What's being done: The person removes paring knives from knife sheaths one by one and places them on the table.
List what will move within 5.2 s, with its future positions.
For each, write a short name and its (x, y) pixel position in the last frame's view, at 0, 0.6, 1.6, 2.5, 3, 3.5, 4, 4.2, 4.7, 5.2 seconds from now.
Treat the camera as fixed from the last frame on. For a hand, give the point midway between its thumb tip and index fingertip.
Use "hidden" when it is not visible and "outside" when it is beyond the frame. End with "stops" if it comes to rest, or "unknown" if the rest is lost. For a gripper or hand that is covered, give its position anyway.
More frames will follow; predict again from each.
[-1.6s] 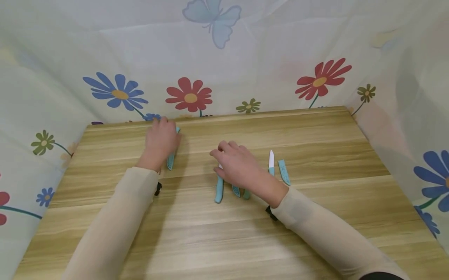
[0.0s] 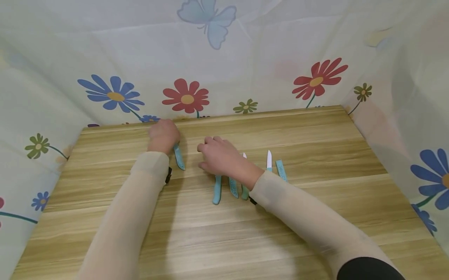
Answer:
blue-handled paring knife: hidden hidden (193, 131) (192, 131) (203, 135) (210, 141) (217, 147) (219, 147) stops
blue knife sheath: (179, 159) (185, 153) (189, 150) (205, 142) (219, 141) (230, 144) (237, 147) stops
left hand: (170, 135) (171, 135) (174, 134) (179, 122) (189, 126) (196, 135) (202, 142) (204, 143) (205, 145) (202, 138)
right hand: (196, 158) (190, 162) (194, 159) (207, 149) (221, 145) (230, 147) (237, 148) stops

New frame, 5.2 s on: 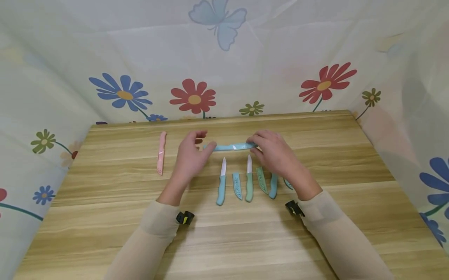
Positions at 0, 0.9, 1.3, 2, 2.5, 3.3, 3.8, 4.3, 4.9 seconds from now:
left hand: (208, 137) (223, 149) (224, 150) (222, 150) (223, 152) (225, 154) stops
right hand: (243, 147) (243, 147) (243, 147) (243, 148) (238, 150) stops

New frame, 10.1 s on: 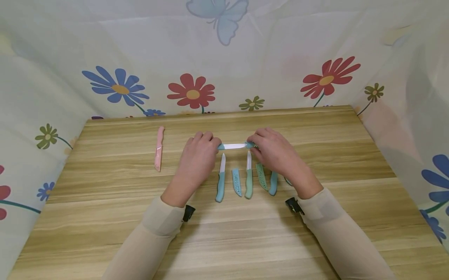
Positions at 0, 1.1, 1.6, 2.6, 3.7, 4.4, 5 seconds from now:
blue-handled paring knife: (222, 147) (210, 147) (201, 150) (195, 166) (197, 169) (198, 170) (195, 180)
blue knife sheath: (250, 145) (249, 144) (237, 146) (211, 181) (209, 191) stops
left hand: (213, 148) (201, 148) (192, 152) (188, 168) (191, 174) (193, 173) (186, 164)
right hand: (244, 146) (243, 145) (229, 147) (203, 165) (202, 173) (207, 167) (207, 164)

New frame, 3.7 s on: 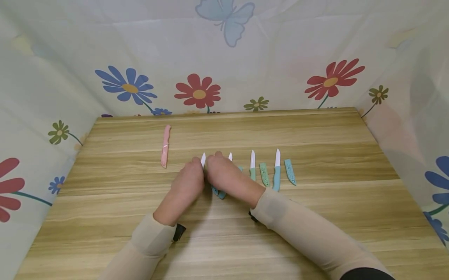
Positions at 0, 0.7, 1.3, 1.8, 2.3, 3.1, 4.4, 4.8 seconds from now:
blue-handled paring knife: (203, 166) (203, 167) (201, 177) stops
left hand: (196, 171) (198, 171) (191, 162) (177, 146) (166, 135) (165, 131) stops
right hand: (207, 171) (212, 164) (212, 162) (206, 157) (198, 159) (194, 161) stops

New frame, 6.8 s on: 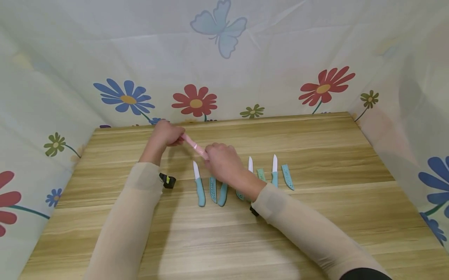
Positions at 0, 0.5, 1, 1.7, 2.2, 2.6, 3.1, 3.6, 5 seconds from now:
pink paring knife in pink sheath: (194, 145) (202, 146) (212, 147) (223, 149) (231, 152) (233, 153) stops
left hand: (180, 135) (185, 136) (192, 141) (203, 148) (211, 153) (216, 154) (219, 153) (221, 149) (222, 153)
right hand: (203, 160) (212, 155) (224, 150) (236, 147) (243, 148) stops

